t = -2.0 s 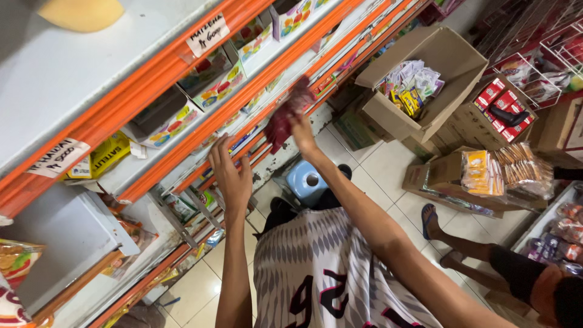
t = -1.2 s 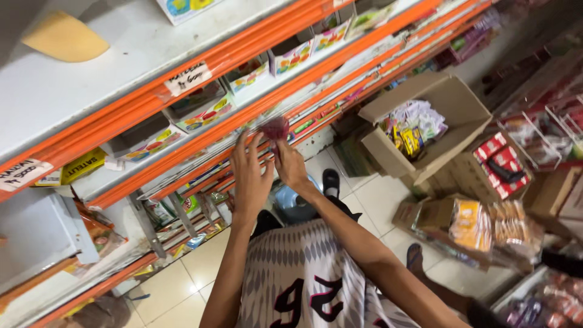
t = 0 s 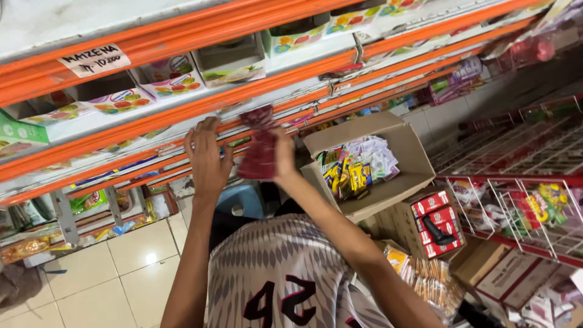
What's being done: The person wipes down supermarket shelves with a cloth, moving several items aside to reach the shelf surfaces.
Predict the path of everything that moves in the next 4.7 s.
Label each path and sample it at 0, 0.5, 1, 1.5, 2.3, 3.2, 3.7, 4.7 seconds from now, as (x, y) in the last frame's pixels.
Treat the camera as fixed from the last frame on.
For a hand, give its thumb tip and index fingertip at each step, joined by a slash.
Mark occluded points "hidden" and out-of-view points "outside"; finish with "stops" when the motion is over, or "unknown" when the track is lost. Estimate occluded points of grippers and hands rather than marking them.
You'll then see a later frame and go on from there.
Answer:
dark red checked cloth: (260, 144) (290, 103) (283, 97) (293, 100) (257, 119) (215, 133) (135, 183) (99, 192)
left hand: (225, 142)/(218, 119) (225, 143)/(216, 120) (226, 137)/(213, 116) (223, 139)/(216, 116) (226, 136)/(215, 114) (177, 193)/(151, 168) (115, 205)/(81, 182) (39, 238)/(7, 220)
right hand: (274, 133)/(264, 134) (275, 115)/(286, 81) (278, 108)/(270, 81) (299, 100)/(296, 69) (265, 121)/(259, 98) (226, 138)/(215, 113) (155, 183)/(133, 162) (114, 197)/(93, 178)

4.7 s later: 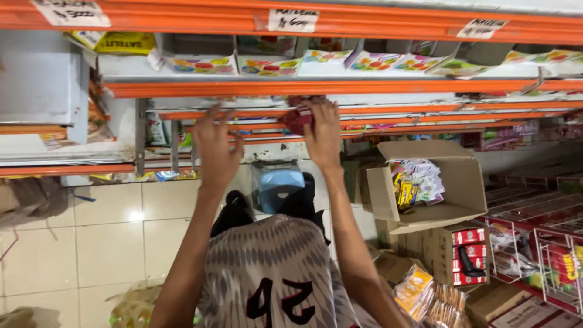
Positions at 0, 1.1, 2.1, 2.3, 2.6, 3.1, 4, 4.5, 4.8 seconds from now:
dark red checked cloth: (300, 116) (230, 119) (286, 133) (332, 143) (308, 123) (357, 155) (339, 194) (310, 188) (313, 197)
left hand: (237, 135)/(232, 110) (181, 134)/(166, 109) (196, 135)/(172, 105) (197, 136)/(178, 110) (223, 119)/(191, 97) (351, 176)/(350, 152) (346, 190)/(340, 179) (295, 184)/(295, 171) (296, 185)/(297, 174)
right hand: (306, 124)/(305, 102) (241, 127)/(233, 109) (286, 143)/(290, 137) (335, 152)/(343, 144) (306, 137)/(308, 123) (365, 157)/(365, 152) (352, 177)/(343, 182) (306, 183)/(316, 173) (307, 184)/(306, 184)

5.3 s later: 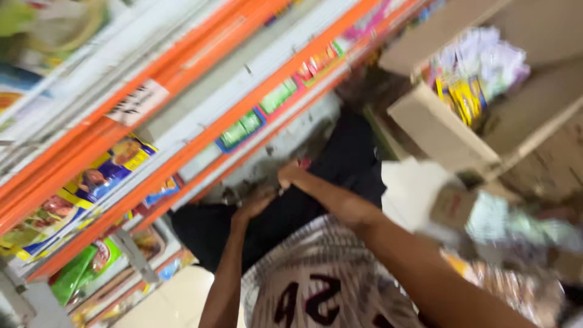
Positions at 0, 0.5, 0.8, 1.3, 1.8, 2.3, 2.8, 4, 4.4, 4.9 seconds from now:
dark red checked cloth: (302, 165) (264, 174) (254, 216) outside outside outside outside outside outside outside
left hand: (284, 188)/(284, 187) (261, 192)/(260, 182) (253, 235)/(234, 199) outside outside outside outside outside outside outside
right hand: (275, 181)/(280, 174) (266, 188)/(266, 176) (274, 214)/(247, 194) (148, 302)/(121, 297) outside/(121, 297) outside outside outside outside outside

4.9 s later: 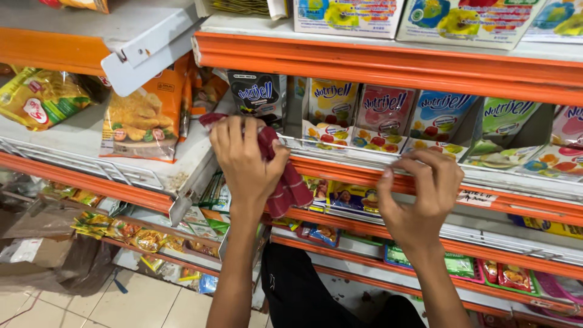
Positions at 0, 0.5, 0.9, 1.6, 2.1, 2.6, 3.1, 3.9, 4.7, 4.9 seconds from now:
dark red checked cloth: (273, 169) (277, 173) (285, 174) (289, 173) (279, 172) (278, 176) (286, 174) (346, 187) (464, 206) (487, 209)
left hand: (277, 142)/(257, 124) (279, 134)/(264, 136) (280, 128)/(266, 135) (272, 112)/(264, 134) (285, 165)/(249, 143) (292, 175)/(287, 168) (284, 178)/(277, 167) (358, 190)/(357, 182) (471, 219)/(469, 203) (488, 232)/(501, 214)
right hand: (391, 170)/(401, 167) (386, 167)/(394, 155) (378, 170)/(392, 158) (381, 183)/(397, 158) (375, 185)/(390, 156) (372, 177)/(390, 149) (378, 177)/(395, 149) (470, 209)/(495, 180) (511, 277)/(510, 274) (502, 255)/(506, 258)

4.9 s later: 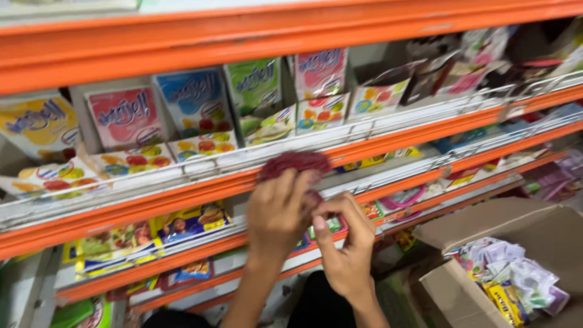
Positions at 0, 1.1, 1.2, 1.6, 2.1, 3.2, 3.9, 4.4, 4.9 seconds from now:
dark red checked cloth: (293, 175) (272, 190) (267, 191) (280, 194) (282, 194) (282, 192) (294, 201) (268, 192) (276, 263)
left hand: (305, 195)/(303, 175) (279, 210)/(285, 200) (277, 200)/(278, 189) (286, 211)/(291, 194) (289, 211)/(292, 192) (289, 215)/(292, 197) (285, 221)/(290, 202) (261, 199)/(264, 181) (254, 231)/(256, 194)
right hand: (316, 217)/(320, 217) (307, 256)/(304, 255) (306, 257)/(303, 257) (302, 255)/(298, 254) (303, 257)/(300, 256) (322, 245)/(317, 246) (320, 251)/(316, 253) (325, 260)/(321, 260) (320, 253)/(326, 232)

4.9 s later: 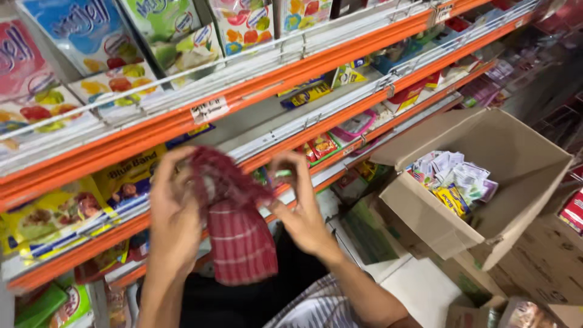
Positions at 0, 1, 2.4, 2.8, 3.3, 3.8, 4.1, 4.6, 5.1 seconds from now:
dark red checked cloth: (232, 211) (382, 138) (239, 117) (378, 43) (236, 125) (344, 64) (309, 78) (286, 93) (284, 93)
left hand: (203, 186)/(196, 148) (357, 91)/(351, 68) (226, 112)/(208, 79) (221, 114)/(212, 86) (221, 117)/(218, 91) (221, 116)/(219, 99) (224, 118)/(223, 104) stops
right hand: (274, 192)/(278, 171) (424, 120)/(397, 99) (247, 145)/(250, 113) (369, 58)/(380, 43) (237, 177)/(234, 132) (339, 89)/(351, 62) (304, 111)/(314, 81) (284, 136)/(288, 100) (282, 136)/(288, 99)

